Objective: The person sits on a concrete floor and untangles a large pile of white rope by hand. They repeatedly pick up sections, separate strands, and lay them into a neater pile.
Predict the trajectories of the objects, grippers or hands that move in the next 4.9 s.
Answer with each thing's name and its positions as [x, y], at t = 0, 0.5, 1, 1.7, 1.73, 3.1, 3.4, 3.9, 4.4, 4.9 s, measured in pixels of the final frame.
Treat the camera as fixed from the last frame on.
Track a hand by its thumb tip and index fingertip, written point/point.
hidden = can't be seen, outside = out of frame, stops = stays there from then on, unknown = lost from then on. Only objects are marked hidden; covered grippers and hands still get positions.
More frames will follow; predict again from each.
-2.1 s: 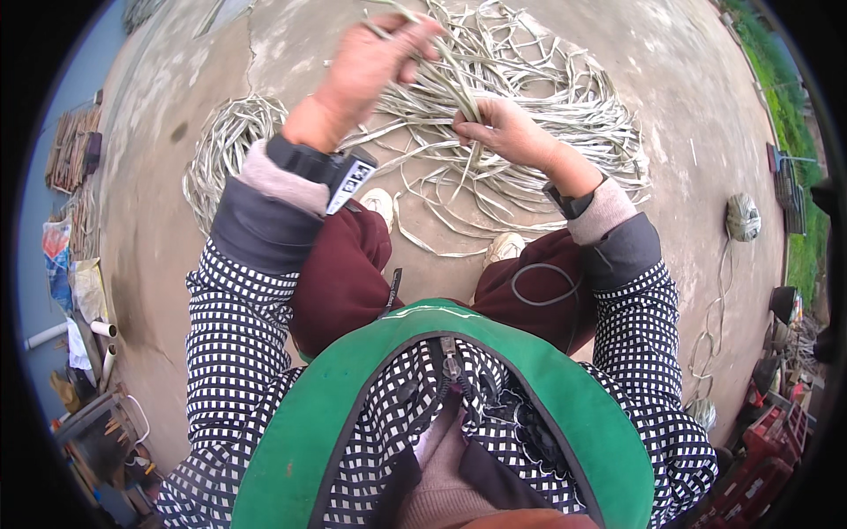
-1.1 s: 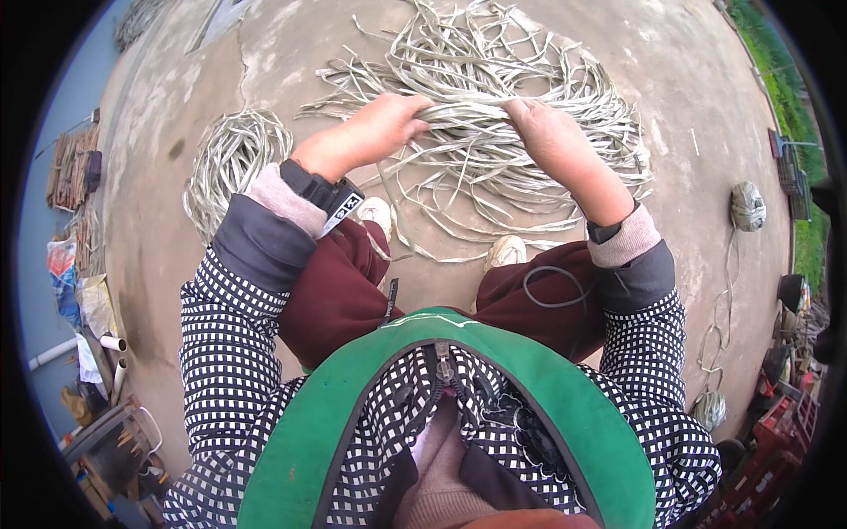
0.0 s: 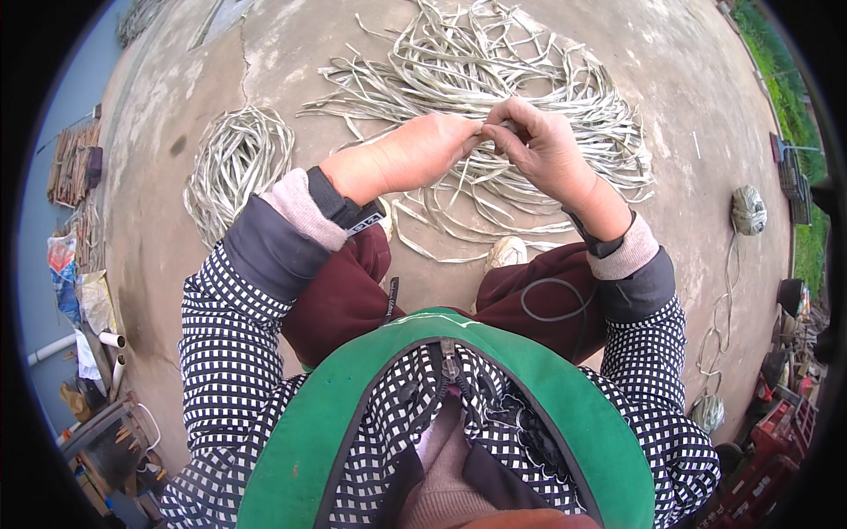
bunch of white rope strands: [482, 130] [487, 119] [478, 134] [474, 98] [469, 98] [472, 86] [478, 111] [461, 126] [470, 106] [476, 98]
left hand: [474, 147]/[480, 137] [474, 131]/[470, 155] [465, 144]/[461, 139] [431, 101]/[464, 93] [437, 101]/[468, 95] [466, 84]/[482, 87] [477, 109]/[483, 119] [458, 129]/[466, 111] [462, 113]/[470, 93] [474, 107]/[481, 90]
right hand: [488, 134]/[490, 125] [508, 120]/[508, 119] [489, 149]/[495, 141] [494, 120]/[502, 121] [489, 126]/[497, 126] [496, 104]/[488, 105] [489, 122]/[484, 122] [475, 133]/[472, 118] [480, 119]/[488, 89] [486, 109]/[498, 79]

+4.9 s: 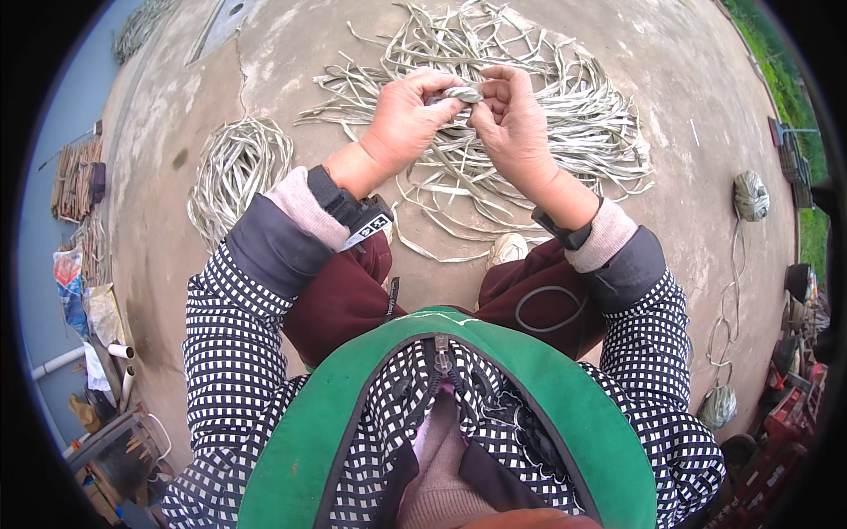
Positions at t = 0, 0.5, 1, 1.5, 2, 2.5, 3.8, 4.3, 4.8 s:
bunch of white rope strands: [462, 95] [471, 114] [468, 120] [474, 147] [454, 148] [470, 159] [462, 139] [454, 137] [453, 162]
left hand: [460, 104]/[466, 87] [472, 120]/[484, 118] [452, 129]/[468, 116] [457, 156]/[459, 138] [413, 134]/[415, 124] [440, 158]/[437, 151] [430, 151]/[429, 139] [447, 96]/[450, 142] [421, 102]/[403, 146]
right hand: [473, 105]/[483, 75] [481, 109]/[477, 100] [480, 119]/[460, 145] [478, 154]/[481, 169] [478, 167]/[487, 164] [475, 144]/[459, 161] [479, 155]/[483, 134] [471, 159]/[472, 151] [480, 177]/[479, 168]

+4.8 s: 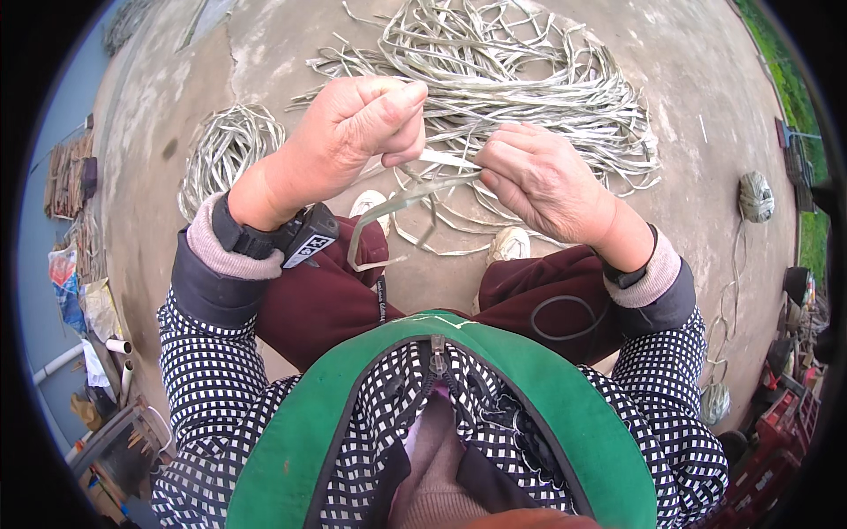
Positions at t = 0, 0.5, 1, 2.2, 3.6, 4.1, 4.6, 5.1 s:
bunch of white rope strands: [453, 164] [476, 108] [469, 133] [458, 170] [283, 71] [180, 180] [208, 208] hidden
left hand: [414, 92]/[393, 146] [447, 129]/[434, 100] [452, 117]/[426, 169] [435, 167]/[434, 173] [284, 78]/[286, 68] [204, 198]/[200, 180] [191, 215]/[198, 196] [319, 123]/[338, 99]
right hand: [484, 180]/[484, 169] [491, 136]/[508, 139] [479, 151]/[488, 157] [489, 176]/[500, 166] [496, 155]/[508, 150] [512, 155]/[522, 154] [533, 149]/[537, 148] [503, 139]/[502, 124]

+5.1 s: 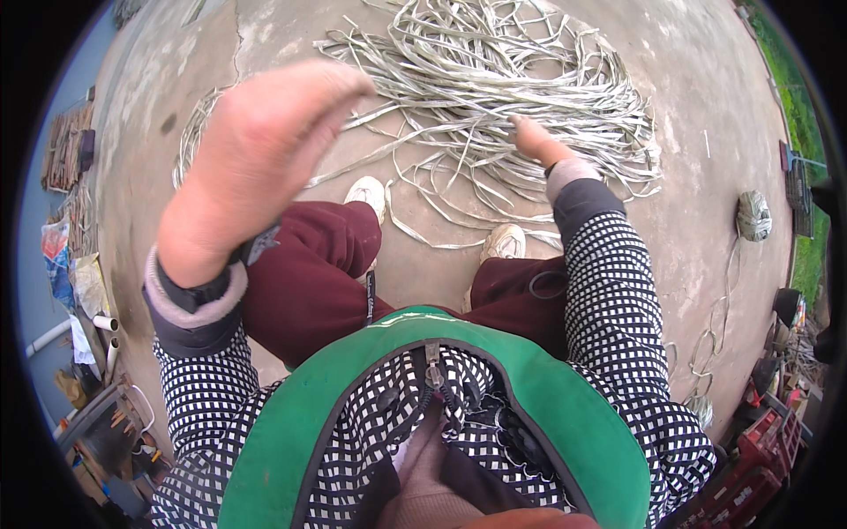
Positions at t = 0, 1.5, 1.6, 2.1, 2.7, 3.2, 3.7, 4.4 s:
bunch of white rope strands: hidden [447, 64] [456, 76] [433, 51] [460, 71] [477, 81] [441, 64] [482, 96]
left hand: [345, 102]/[368, 79] [461, 57]/[473, 67] [409, 15]/[435, 26] [278, 27]/[260, 34] [401, 85]/[404, 73] [403, 99]/[402, 85] [420, 72]/[419, 85] [460, 109]/[454, 94]
right hand: [509, 135]/[509, 120] [441, 116]/[452, 51] [447, 133]/[450, 111] [503, 106]/[519, 104] [515, 94]/[522, 92] [564, 77]/[555, 90] [560, 91]/[561, 97] [513, 119]/[520, 106]

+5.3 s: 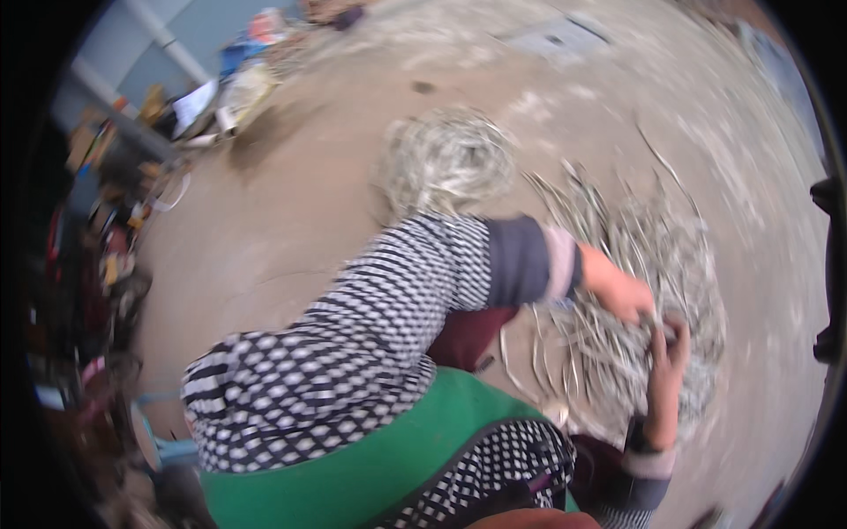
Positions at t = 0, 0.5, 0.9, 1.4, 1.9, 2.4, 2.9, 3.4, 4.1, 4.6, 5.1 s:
bunch of white rope strands: [658, 321] [654, 313] [657, 310] [656, 309] [665, 293] [653, 306] [655, 309] [659, 301] [664, 310] [650, 305] [660, 311]
left hand: [634, 327]/[638, 324] [640, 317]/[631, 316] [642, 314]/[633, 313] [641, 306]/[653, 305] [637, 264]/[648, 277] [647, 307]/[649, 321] [645, 313]/[654, 320] [654, 322]/[662, 318] [663, 313]/[659, 319] [645, 310]/[651, 307] [647, 319]/[659, 319]
right hand: [655, 330]/[664, 318] [640, 331]/[682, 298] [651, 331]/[676, 301] [666, 337]/[665, 330] [671, 331]/[672, 331] [654, 322]/[661, 301] [653, 317]/[654, 301] [655, 315]/[652, 304] [659, 316]/[656, 316] [648, 320]/[652, 310] [660, 313]/[671, 296]

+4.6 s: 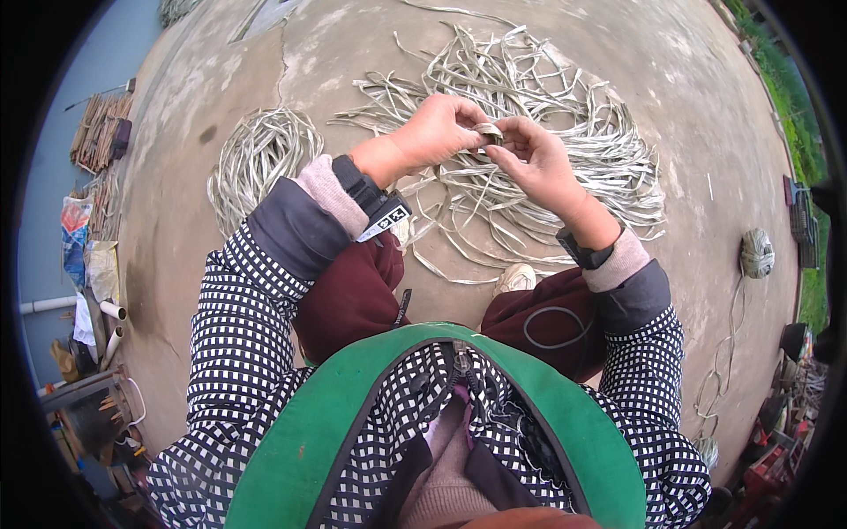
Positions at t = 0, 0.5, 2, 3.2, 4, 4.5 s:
bunch of white rope strands: [488, 132] [499, 130] [485, 129] [490, 156] [490, 174] [477, 167]
left hand: [487, 140]/[493, 133] [491, 148]/[503, 137] [419, 110]/[425, 110] [448, 153]/[440, 147] [491, 132]/[469, 168] [469, 107]/[456, 133]
right hand: [497, 146]/[494, 134] [502, 131]/[501, 108] [557, 127]/[544, 129] [505, 177]/[510, 154] [495, 190]/[505, 184] [514, 177]/[521, 183]

